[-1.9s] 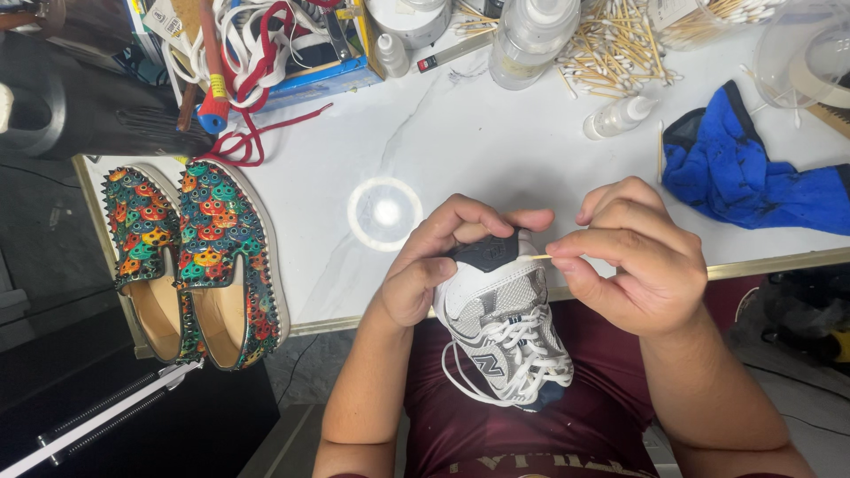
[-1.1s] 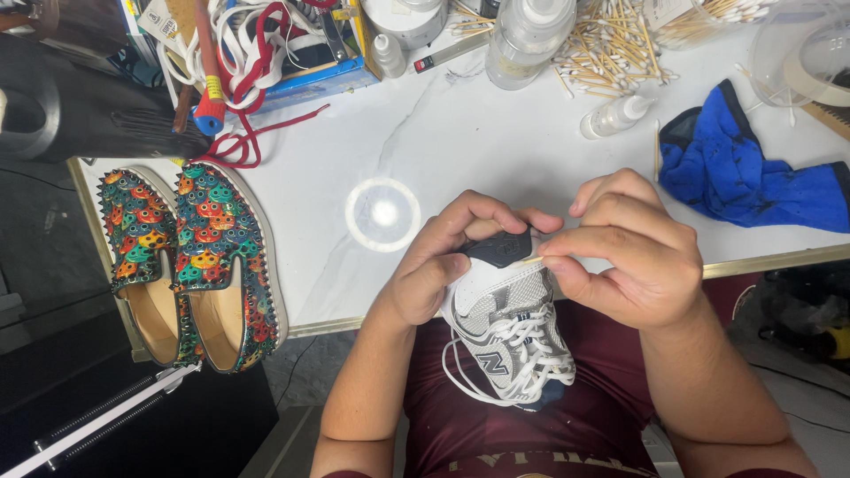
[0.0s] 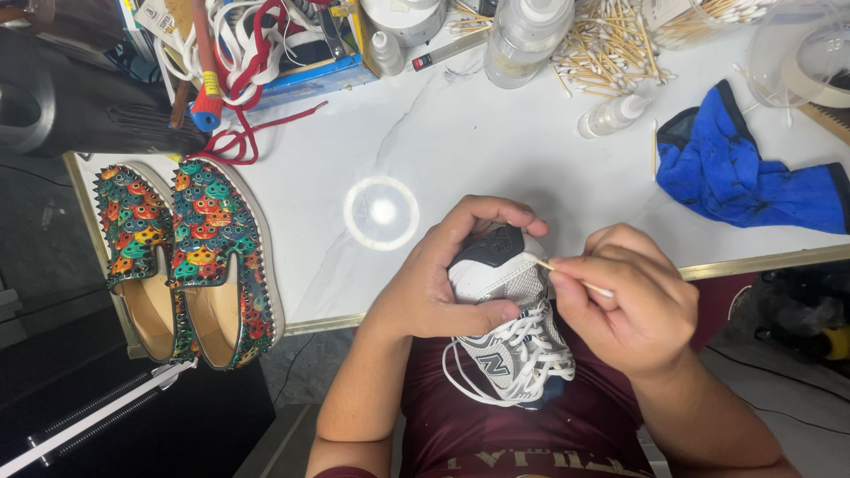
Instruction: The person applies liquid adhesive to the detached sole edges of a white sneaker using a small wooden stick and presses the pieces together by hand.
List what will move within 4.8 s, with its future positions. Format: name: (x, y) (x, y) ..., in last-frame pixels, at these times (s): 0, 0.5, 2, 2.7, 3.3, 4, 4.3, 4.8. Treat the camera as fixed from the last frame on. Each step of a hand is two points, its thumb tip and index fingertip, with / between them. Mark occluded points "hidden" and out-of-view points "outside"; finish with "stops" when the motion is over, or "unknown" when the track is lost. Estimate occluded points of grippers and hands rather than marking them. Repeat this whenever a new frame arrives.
wooden cotton swab: (571, 278) (558, 276) (542, 282) (563, 260) (569, 257) (567, 247) (548, 250) (546, 245)
left hand: (513, 311)/(517, 230) (509, 292)/(532, 232) (515, 290)/(540, 225) (512, 289)/(540, 225) (511, 289)/(538, 218) (510, 294)/(512, 220) stops
right hand: (552, 262)/(563, 254) (544, 263)/(554, 255) (536, 273)/(545, 266) (555, 253)/(569, 247) (559, 247)/(570, 245) (557, 246)/(559, 233) (540, 249)/(546, 236) (540, 243)/(545, 231)

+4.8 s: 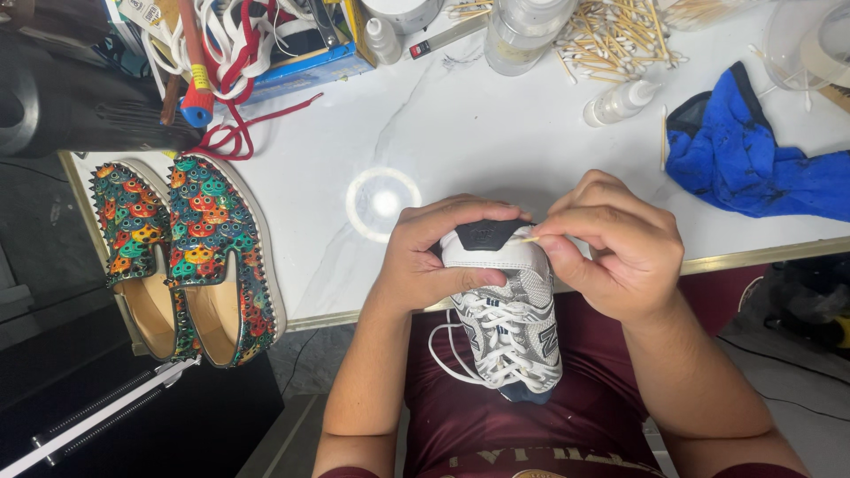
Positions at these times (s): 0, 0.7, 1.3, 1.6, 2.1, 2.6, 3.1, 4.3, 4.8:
white New Balance sneaker: (503, 308) (510, 306) (504, 306) (498, 301) (512, 296) stops
wooden cotton swab: (545, 238) (544, 251) (545, 246) (535, 217) (546, 209) (536, 219) (531, 212) stops
left hand: (508, 285)/(511, 215) (523, 280)/(525, 211) (502, 281)/(510, 213) (465, 248)/(499, 195) (485, 244)/(518, 189) (488, 244)/(518, 190) (493, 244)/(518, 186) (479, 241)/(518, 186) (470, 239)/(514, 188)
right hand: (538, 235)/(544, 223) (541, 246)/(548, 233) (541, 245)/(547, 233) (530, 226)/(527, 210) (547, 211)/(541, 205) (547, 213)/(540, 207) (543, 205)/(537, 201) (547, 200)/(540, 196) (545, 211)/(537, 205)

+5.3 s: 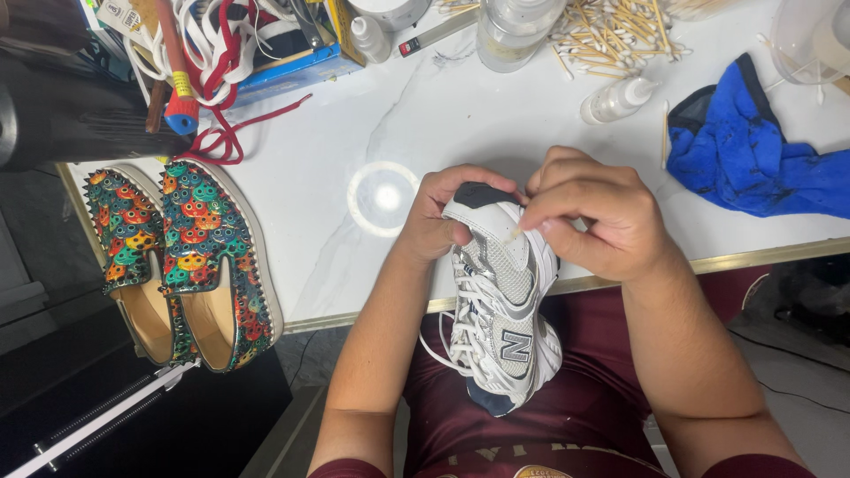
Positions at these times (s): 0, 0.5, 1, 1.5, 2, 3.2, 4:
white New Balance sneaker: (505, 296) (507, 293) (519, 274) (520, 266) stops
wooden cotton swab: (525, 228) (699, 150) hidden hidden hidden hidden hidden
small clear dropper bottle: (615, 100) (615, 100) (628, 105) (646, 108) (623, 133) (670, 162) (671, 129)
left hand: (461, 238)/(506, 187) (449, 203)/(469, 174) (451, 164)/(459, 147) (559, 122)/(580, 86) (530, 126)/(527, 93) (569, 189)/(563, 168) (569, 185)/(563, 165)
right hand: (534, 223)/(528, 217) (695, 146)/(689, 145) (632, 125)/(680, 60) (614, 122)/(652, 86) (597, 148)/(628, 100) (651, 177)/(685, 134) (641, 157)/(687, 111)

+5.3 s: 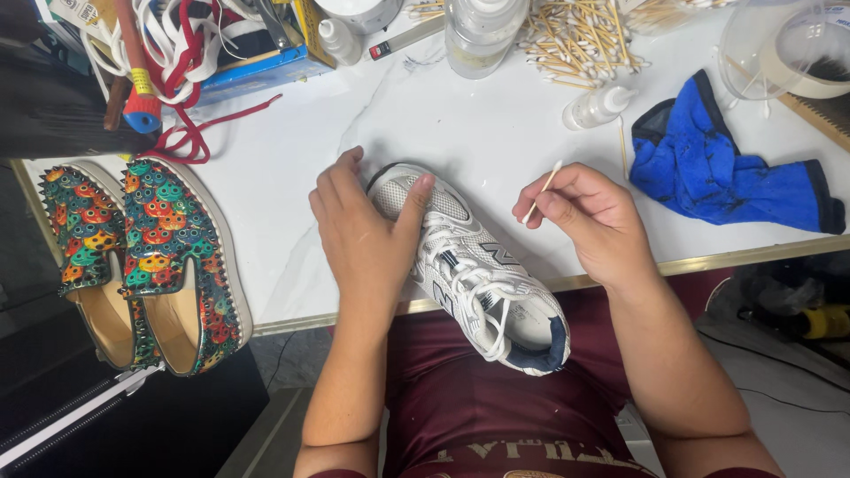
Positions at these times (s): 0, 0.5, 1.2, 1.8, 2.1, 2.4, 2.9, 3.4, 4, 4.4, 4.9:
white New Balance sneaker: (467, 268) (477, 297) (482, 308) (484, 302) (484, 300) (493, 298) (483, 310) (444, 325) (444, 336) stops
wooden cotton swab: (542, 193) (555, 204) (532, 246) (524, 236) (528, 228) (565, 243) (558, 238) (513, 258) (495, 278) (488, 287) (482, 293)
left hand: (427, 183)/(367, 161) (485, 277)/(470, 198) (480, 298)/(502, 219) (479, 283)/(501, 212) (477, 269)/(511, 205) (521, 257)/(529, 193) (506, 257)/(482, 192) (412, 319)/(414, 221) (420, 328)/(436, 253) (441, 322)/(438, 261) (442, 316)/(440, 266)
right hand: (545, 198)/(538, 201) (551, 220)/(547, 211) (542, 244)/(544, 229) (530, 231)/(526, 219) (540, 224)/(538, 212) (576, 232)/(582, 217) (568, 241)/(563, 228) (519, 267)/(508, 249) (502, 280)/(487, 261) (490, 286)/(481, 270) (482, 291)/(472, 274)

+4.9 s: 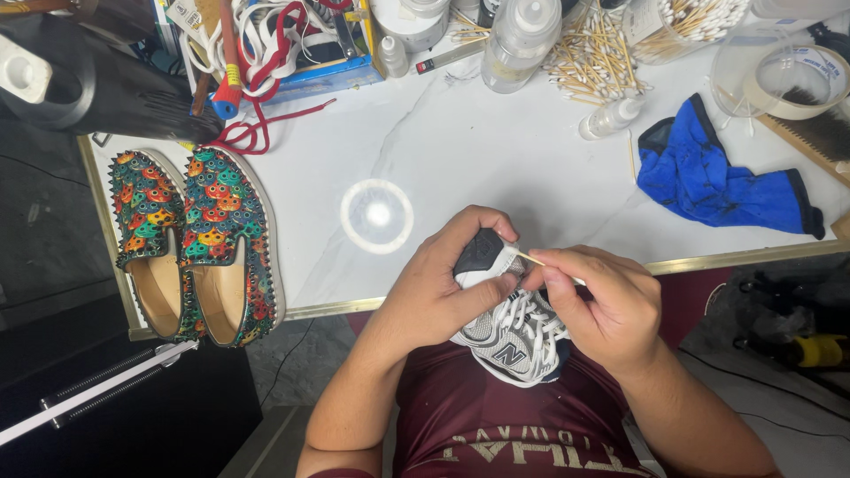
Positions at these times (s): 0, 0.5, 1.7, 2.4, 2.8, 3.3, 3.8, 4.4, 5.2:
wooden cotton swab: (546, 266) (544, 267) (529, 239) (535, 240) (536, 245) (534, 245) (536, 251) (538, 235) (554, 246)
left hand: (509, 284)/(509, 239) (509, 282)/(509, 236) (516, 287)/(510, 243) (514, 287)/(508, 243) (515, 286)/(510, 245) (515, 289)/(509, 245) (516, 289)/(509, 247) (517, 288)/(510, 246) (535, 287)/(522, 237)
right hand: (545, 264)/(538, 248) (545, 264)/(537, 250) (539, 238)/(533, 232) (531, 249)/(526, 238) (531, 255)/(526, 240) (527, 256)/(524, 240) (532, 257)/(528, 243) (531, 247)/(526, 231) (539, 255)/(534, 239)

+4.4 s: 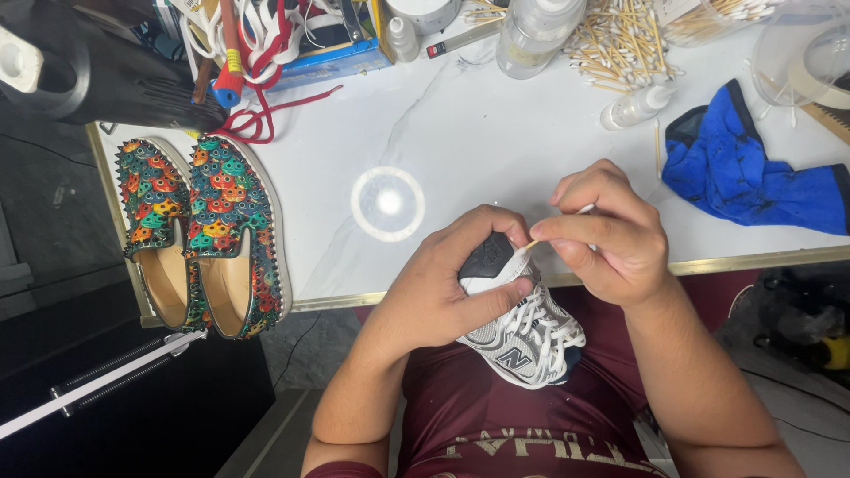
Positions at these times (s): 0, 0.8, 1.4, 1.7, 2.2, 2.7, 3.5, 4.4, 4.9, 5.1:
white New Balance sneaker: (517, 313) (526, 311) (527, 309) (528, 310) (533, 304) (539, 304) stops
wooden cotton swab: (551, 232) (568, 245) (557, 259) (566, 252) (569, 254) (575, 254) (575, 248) (572, 258) stops
left hand: (526, 289)/(520, 244) (546, 288)/(534, 234) (547, 289)/(534, 229) (552, 298)/(537, 226) (547, 280)/(527, 197) (550, 272)/(527, 197) (547, 268)/(530, 198) (545, 263)/(525, 195) (544, 263)/(522, 196) (547, 273)/(532, 193)
right hand: (542, 245)/(538, 228) (551, 254)/(546, 238) (545, 272)/(538, 253) (550, 271)/(547, 248) (561, 261)/(556, 244) (565, 262)/(561, 242) (558, 260)/(557, 244) (555, 257)/(568, 246) stops

